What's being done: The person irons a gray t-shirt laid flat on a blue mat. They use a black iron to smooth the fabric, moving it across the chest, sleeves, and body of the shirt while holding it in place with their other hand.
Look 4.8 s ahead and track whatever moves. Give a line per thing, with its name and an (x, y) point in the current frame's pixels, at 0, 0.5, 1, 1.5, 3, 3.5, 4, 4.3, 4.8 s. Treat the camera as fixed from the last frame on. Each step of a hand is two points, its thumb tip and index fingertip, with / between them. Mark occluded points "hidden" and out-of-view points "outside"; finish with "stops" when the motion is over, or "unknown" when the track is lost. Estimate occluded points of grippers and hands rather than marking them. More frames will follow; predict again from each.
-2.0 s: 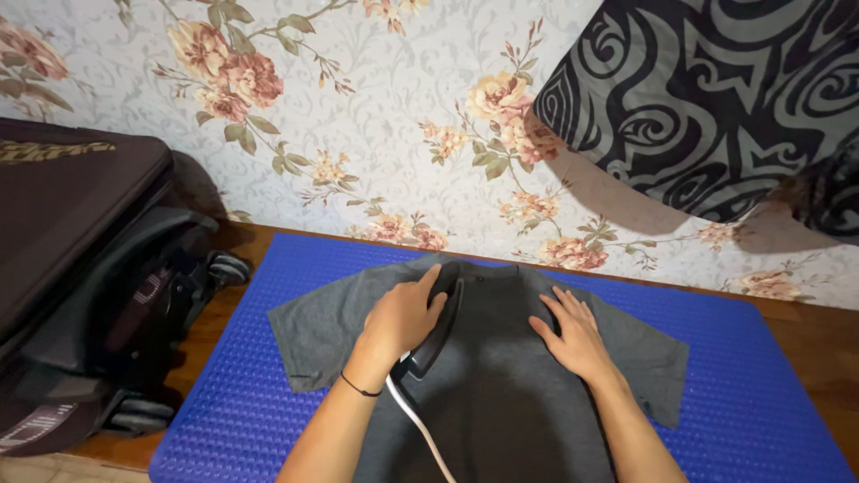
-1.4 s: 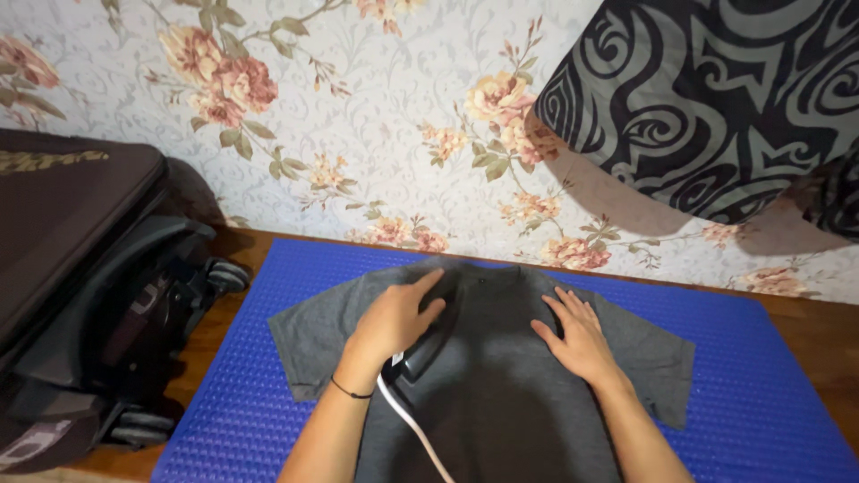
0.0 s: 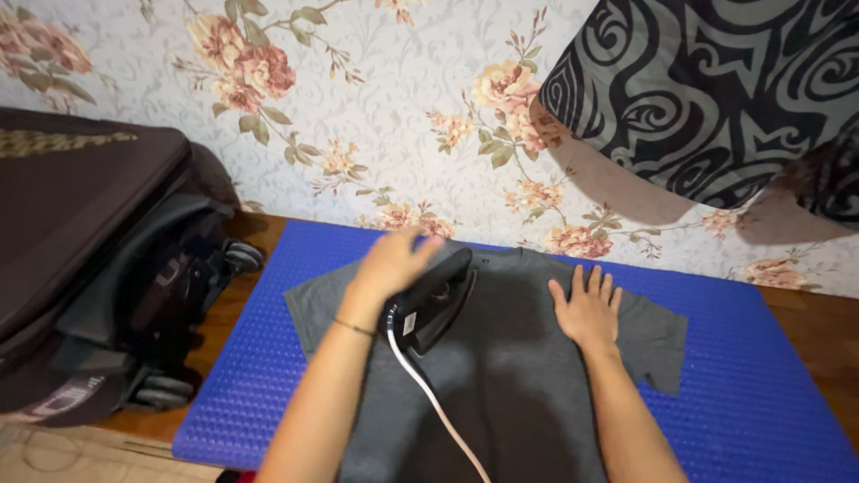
black clothes iron: (432, 301) (435, 322) (428, 308) (434, 319) (437, 313) (435, 307) (440, 316) (431, 320) (439, 338)
left hand: (439, 245)/(422, 228) (454, 294)/(466, 268) (440, 282)/(452, 252) (450, 286)/(459, 258) (446, 293)/(451, 258) (451, 284)/(446, 253) (450, 289)/(449, 263) (450, 296)/(457, 266) (455, 312)/(466, 283)
right hand: (552, 285)/(583, 265) (528, 294)/(548, 269) stops

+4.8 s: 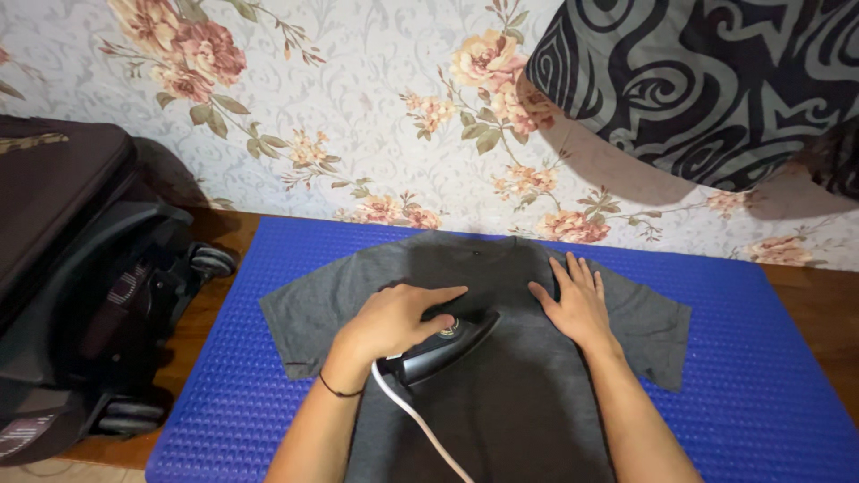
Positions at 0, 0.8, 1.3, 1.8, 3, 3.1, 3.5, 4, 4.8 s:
black clothes iron: (434, 346) (473, 342) (461, 314) (467, 336) (452, 324) (451, 324) (452, 323) (444, 323) (406, 325)
left hand: (449, 320)/(460, 286) (509, 319)/(499, 294) (496, 289)/(474, 270) (502, 309)/(477, 289) (477, 295)/(453, 289) (477, 296)/(453, 290) (476, 295)/(452, 290) (468, 294)/(445, 289) (420, 282)/(396, 283)
right hand: (532, 287)/(555, 258) (554, 278)/(560, 260) (542, 289)/(561, 262) (542, 287)/(560, 262) stops

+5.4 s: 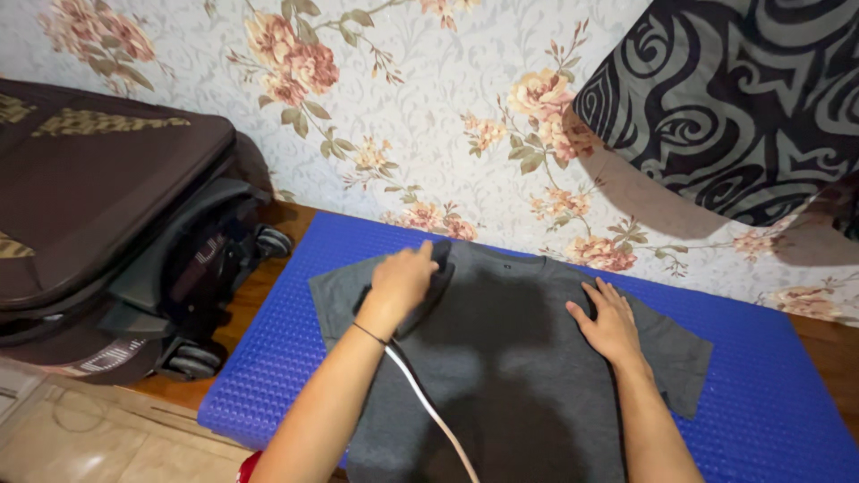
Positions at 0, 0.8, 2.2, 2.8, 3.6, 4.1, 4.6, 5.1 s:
black clothes iron: (413, 291) (409, 280) (419, 275) (425, 276) (429, 286) (437, 298) (441, 296) (436, 289)
left hand: (437, 264)/(425, 252) (436, 255)/(432, 236) (440, 252)/(437, 231) (448, 258)/(446, 234) (453, 266)/(455, 245) (460, 277)/(467, 258) (465, 277)/(469, 256) (463, 272)/(465, 249)

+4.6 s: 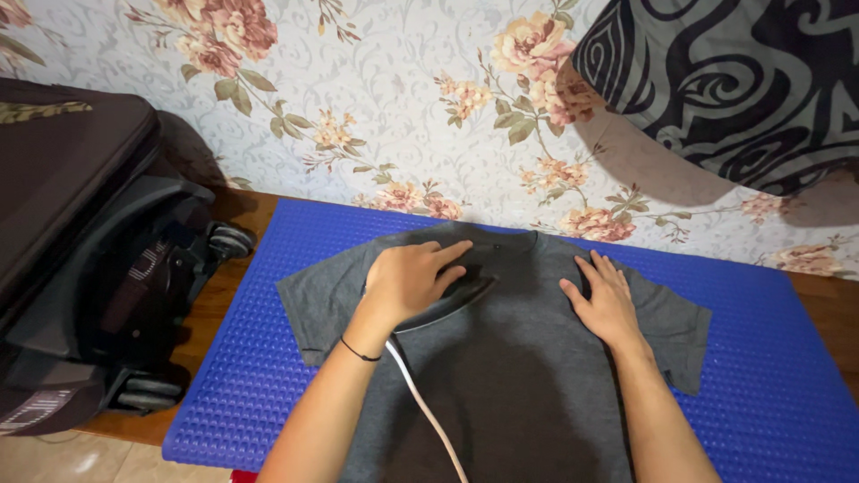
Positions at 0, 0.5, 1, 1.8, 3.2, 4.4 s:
black clothes iron: (434, 291) (427, 284) (428, 278) (430, 278) (373, 289) (310, 338)
left hand: (459, 268)/(462, 243) (457, 263)/(457, 234) (448, 257)/(446, 227) (450, 259)/(449, 232) (389, 267)/(379, 243) (325, 317)/(312, 295)

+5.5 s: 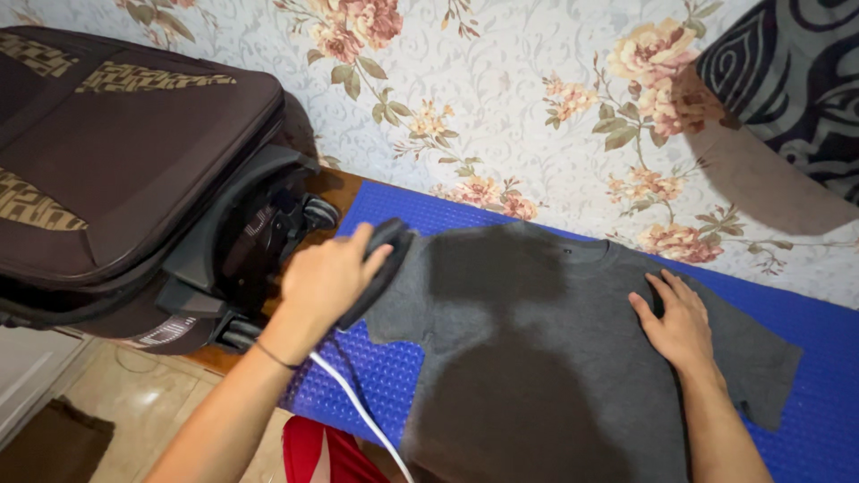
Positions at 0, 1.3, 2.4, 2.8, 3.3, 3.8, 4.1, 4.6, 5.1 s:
black clothes iron: (365, 275) (338, 261) (331, 268) (331, 268) (331, 268) (331, 268) (331, 268) (331, 268) (323, 268)
left hand: (387, 252)/(362, 244) (350, 227)/(319, 212) (504, 263)/(488, 233) (517, 281)/(500, 242) (525, 296)/(509, 249) (526, 293)/(494, 240) (517, 284)/(482, 235) (519, 290)/(494, 246) (377, 235)/(340, 217)
right hand: (634, 297)/(651, 275) (675, 306)/(695, 283) (635, 292)/(667, 270) (635, 292)/(667, 272) (631, 295)/(667, 274) (626, 301)/(666, 276) (641, 298)/(671, 276) (637, 298)/(674, 276) (630, 296)/(667, 273)

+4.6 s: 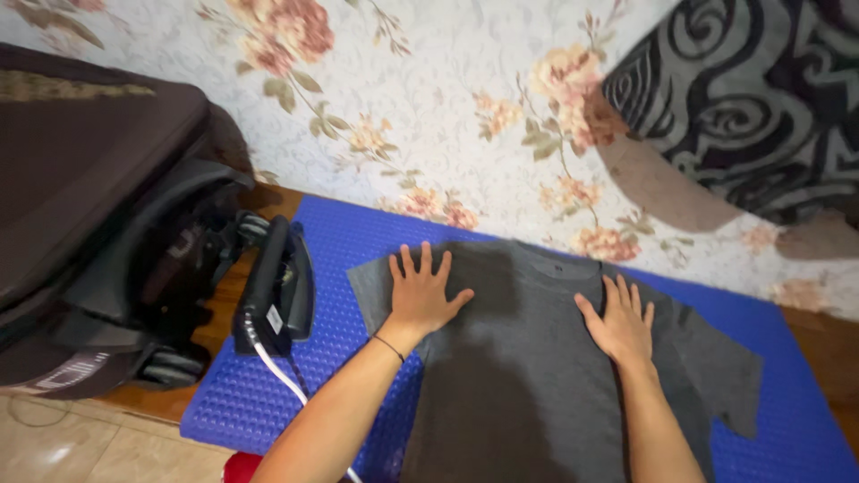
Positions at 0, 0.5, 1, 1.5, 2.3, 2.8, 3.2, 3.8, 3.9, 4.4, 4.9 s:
black clothes iron: (278, 287) (271, 285) (279, 276) (445, 292) (427, 290) (479, 285) (449, 300) (450, 297) stops
left hand: (471, 296)/(446, 254) (327, 248)/(287, 231) (296, 243)/(270, 239) (474, 263)/(452, 257) (433, 277)/(441, 244) (479, 275)/(488, 242) (469, 280)/(471, 252) (416, 280)/(414, 279) (414, 285)/(415, 272) (414, 271)/(406, 250) (472, 274)/(460, 228)

